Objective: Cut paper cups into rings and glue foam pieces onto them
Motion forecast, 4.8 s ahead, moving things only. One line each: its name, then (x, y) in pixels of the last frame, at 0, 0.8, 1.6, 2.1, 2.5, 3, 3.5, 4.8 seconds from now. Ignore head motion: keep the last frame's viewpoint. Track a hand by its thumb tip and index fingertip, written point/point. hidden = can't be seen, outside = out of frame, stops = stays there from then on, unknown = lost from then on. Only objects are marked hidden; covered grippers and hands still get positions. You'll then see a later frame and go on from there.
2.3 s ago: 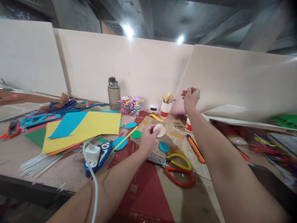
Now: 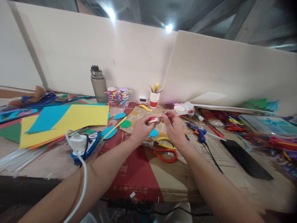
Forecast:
red and clear pen: (179, 114) (178, 113) (177, 116) (176, 115) (171, 116) (171, 123) (171, 125) (180, 117)
left hand: (156, 122)/(158, 119) (156, 123)/(158, 120) (156, 124)/(159, 120) (156, 125)/(159, 121) (158, 123)/(158, 120) (153, 115)/(149, 112) (159, 122)/(157, 116) (157, 119)/(157, 119)
right hand: (163, 115)/(162, 118) (163, 116)/(162, 118) (161, 118)/(160, 120) (160, 119)/(160, 121) (166, 115)/(165, 117) (157, 118)/(159, 114) (159, 123)/(159, 116) (164, 116)/(163, 117)

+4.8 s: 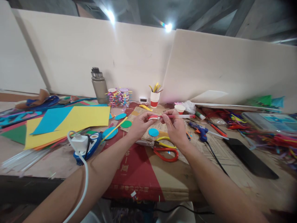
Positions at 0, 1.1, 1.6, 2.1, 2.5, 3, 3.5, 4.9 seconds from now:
cut paper cup base: (154, 118) (154, 117) (154, 117) (154, 117) (149, 119) (146, 118) (143, 118) (138, 115)
red and clear pen: (180, 116) (182, 115) (181, 115) (181, 113) (175, 112) (170, 102) (169, 83) (166, 103)
left hand: (157, 119)/(157, 118) (158, 118)/(157, 118) (157, 118)/(156, 118) (156, 118)/(155, 117) (152, 116)/(152, 115) (149, 115)/(149, 115) (146, 114)/(146, 116) (140, 112)/(139, 113)
right hand: (163, 115)/(163, 116) (166, 114)/(166, 117) (165, 115)/(166, 118) (169, 111)/(168, 116) (165, 111)/(166, 115) (168, 99)/(171, 96) (168, 81)/(167, 84) (167, 103)/(165, 104)

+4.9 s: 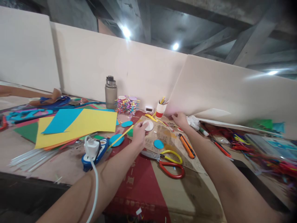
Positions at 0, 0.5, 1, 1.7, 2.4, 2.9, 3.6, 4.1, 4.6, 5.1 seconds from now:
cut paper cup base: (148, 125) (151, 126) (154, 129) (153, 135) (149, 137) stops
red and clear pen: (173, 116) (174, 120) (175, 97) (165, 101) stops
bunch of yellow strips: hidden hidden hidden hidden hidden hidden (152, 112) (148, 120) (142, 124) (144, 126)
left hand: (149, 123)/(148, 123) (153, 125)/(152, 125) (155, 127)/(153, 128) (153, 135)/(153, 133) (150, 131)/(148, 128) (152, 132)/(154, 130) (150, 127)/(150, 126) (147, 117)/(149, 123) (146, 121)/(147, 124) (148, 124)/(149, 127)
right hand: (173, 116)/(171, 116) (168, 122)/(168, 122) (174, 97)/(175, 95) (167, 99)/(168, 99) (156, 116)/(155, 114) unknown

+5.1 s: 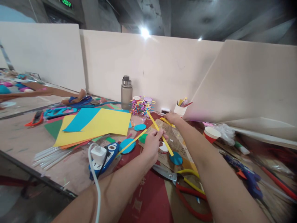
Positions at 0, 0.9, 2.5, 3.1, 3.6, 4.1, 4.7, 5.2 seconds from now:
red and clear pen: (187, 105) (187, 105) hidden hidden (196, 110) stops
red and white paper cup pen holder: (180, 111) (180, 111) hidden hidden (185, 119) stops
bunch of yellow strips: (159, 132) (171, 131) (164, 135) (167, 135) (170, 134) (177, 140) (171, 146) (170, 151)
left hand: (164, 130)/(165, 133) (172, 131)/(173, 133) (167, 133)/(170, 134) (170, 135)/(174, 136) (174, 133)/(177, 137) (180, 135)/(183, 141) (175, 135)/(177, 136) (175, 135)/(178, 135)

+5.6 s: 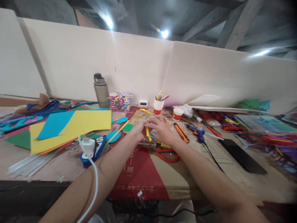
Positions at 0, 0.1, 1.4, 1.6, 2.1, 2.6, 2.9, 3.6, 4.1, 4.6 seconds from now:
bunch of yellow strips: (148, 131) (148, 132) (158, 95) (156, 96) hidden hidden hidden hidden hidden hidden
bunch of yellow strips: hidden hidden hidden hidden (145, 110) (144, 111) (147, 109) (140, 112) (145, 116) (152, 118)
left hand: (151, 121)/(153, 120) (152, 122)/(154, 121) (150, 123)/(151, 122) (150, 122)/(151, 122) (147, 121)/(147, 120) (143, 119)/(143, 118) (144, 117)/(145, 118) (146, 113)/(145, 115) (143, 111)/(143, 112) (149, 115)/(146, 118)
right hand: (151, 130)/(144, 126) (149, 129)/(145, 129) (159, 97)/(159, 95) (159, 96)/(159, 92) (155, 86)/(153, 85) (149, 114)/(149, 113) (152, 112)/(151, 113) (157, 121)/(160, 112) (149, 128)/(151, 121) (153, 121)/(153, 117)

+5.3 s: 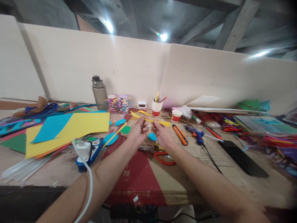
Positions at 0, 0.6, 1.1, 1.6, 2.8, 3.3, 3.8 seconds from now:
bunch of yellow strips: (150, 120) (152, 121) (156, 120) (160, 118) (158, 95) (157, 96) (155, 97)
left hand: (145, 115)/(143, 119) (151, 118)/(150, 122) (153, 120)/(154, 122) (157, 124)/(153, 124) (156, 126)/(153, 128) (156, 128)/(154, 130) (156, 130)/(154, 130)
right hand: (153, 121)/(155, 122) (153, 122)/(153, 122) (153, 123)/(155, 122) (153, 122)/(155, 121) (160, 99)/(159, 98) unknown

